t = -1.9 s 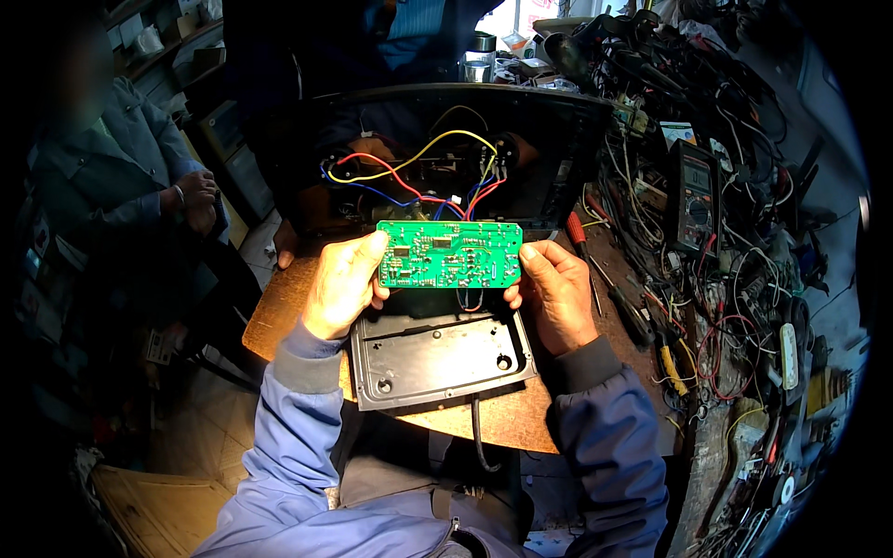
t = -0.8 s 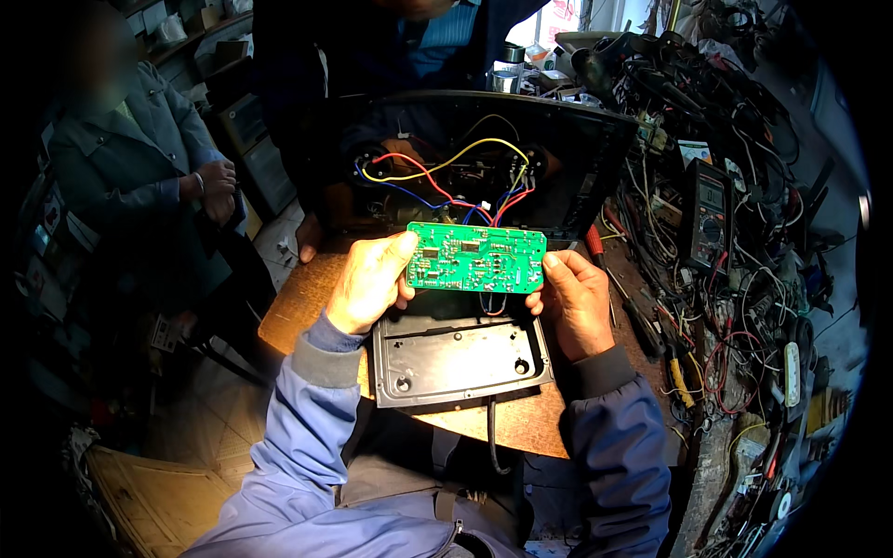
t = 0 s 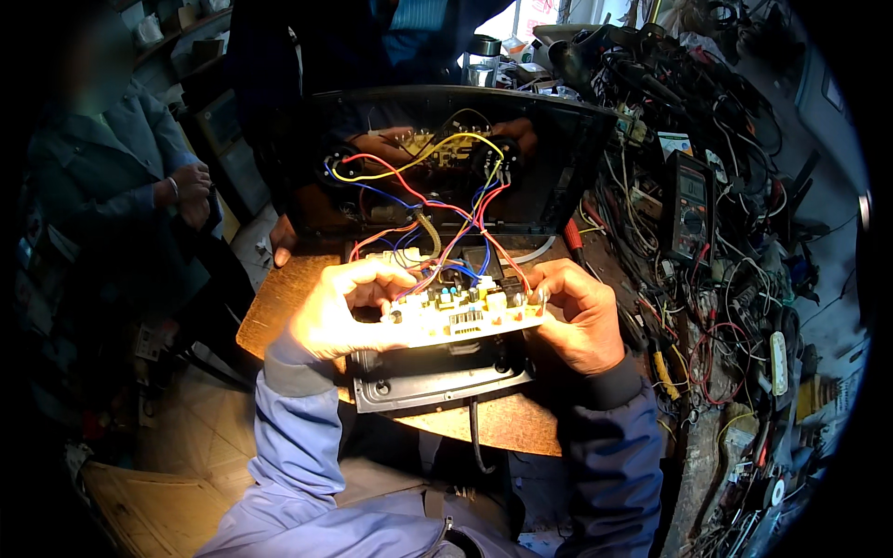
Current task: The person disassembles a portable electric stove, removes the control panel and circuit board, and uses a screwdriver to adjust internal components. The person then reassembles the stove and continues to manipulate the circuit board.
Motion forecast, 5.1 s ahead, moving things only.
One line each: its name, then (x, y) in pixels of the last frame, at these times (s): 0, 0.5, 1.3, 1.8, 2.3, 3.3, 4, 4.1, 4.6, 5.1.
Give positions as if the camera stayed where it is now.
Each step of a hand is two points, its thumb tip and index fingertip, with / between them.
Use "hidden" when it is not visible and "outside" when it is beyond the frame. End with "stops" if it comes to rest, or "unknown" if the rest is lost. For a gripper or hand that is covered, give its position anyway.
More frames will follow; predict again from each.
green circuit board with display: (463, 310) (465, 313) (462, 312) (461, 312) (465, 309) (460, 275) (449, 259) stops
left hand: (408, 345)/(415, 283) (413, 342)/(413, 282) (412, 340)/(417, 279) (416, 339)/(414, 281) (417, 359)/(421, 268) (391, 262)/(402, 265) (386, 229)/(393, 228) stops
right hand: (529, 309)/(529, 298) (551, 305)/(521, 279) (544, 302)/(516, 285) (541, 298)/(518, 279) (557, 296)/(533, 258) (532, 277)/(525, 271) (522, 267)/(507, 262) stops

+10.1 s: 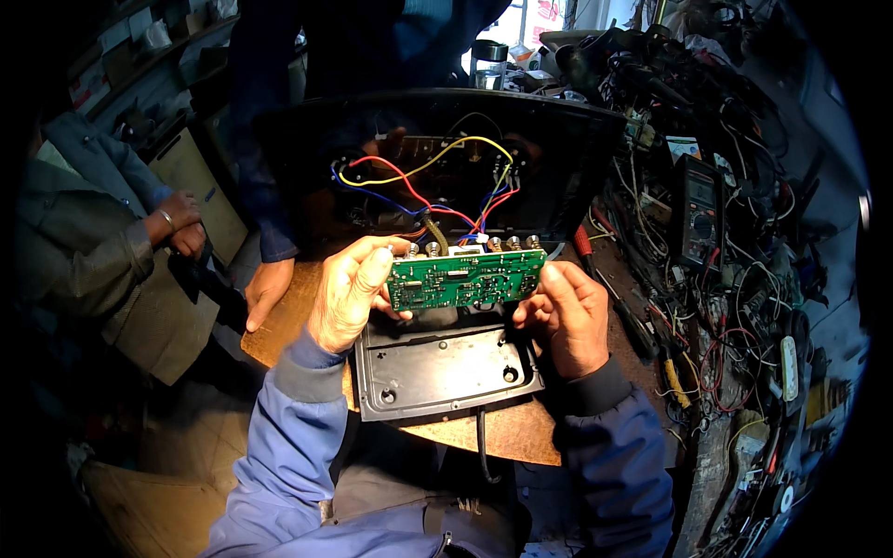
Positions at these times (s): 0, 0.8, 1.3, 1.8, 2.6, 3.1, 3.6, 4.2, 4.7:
green circuit board with display: (466, 278) (480, 319) (473, 315) (470, 317) (476, 317) (462, 316) (459, 314) (452, 282) (456, 264)
left hand: (383, 248)/(404, 249) (424, 362)/(437, 268) (420, 348)/(438, 267) (420, 338)/(451, 280) (413, 342)/(448, 280) (399, 340)/(432, 271) (406, 344)/(434, 275) (387, 279)/(385, 244) (416, 238)/(405, 216)
right hand: (546, 269)/(526, 274) (598, 253)/(543, 265) (583, 260)/(543, 261) (518, 305)/(526, 268) (554, 274)/(531, 273) (560, 279)/(526, 276) (555, 277)/(524, 272) (530, 290)/(519, 289) (531, 285)/(521, 297)

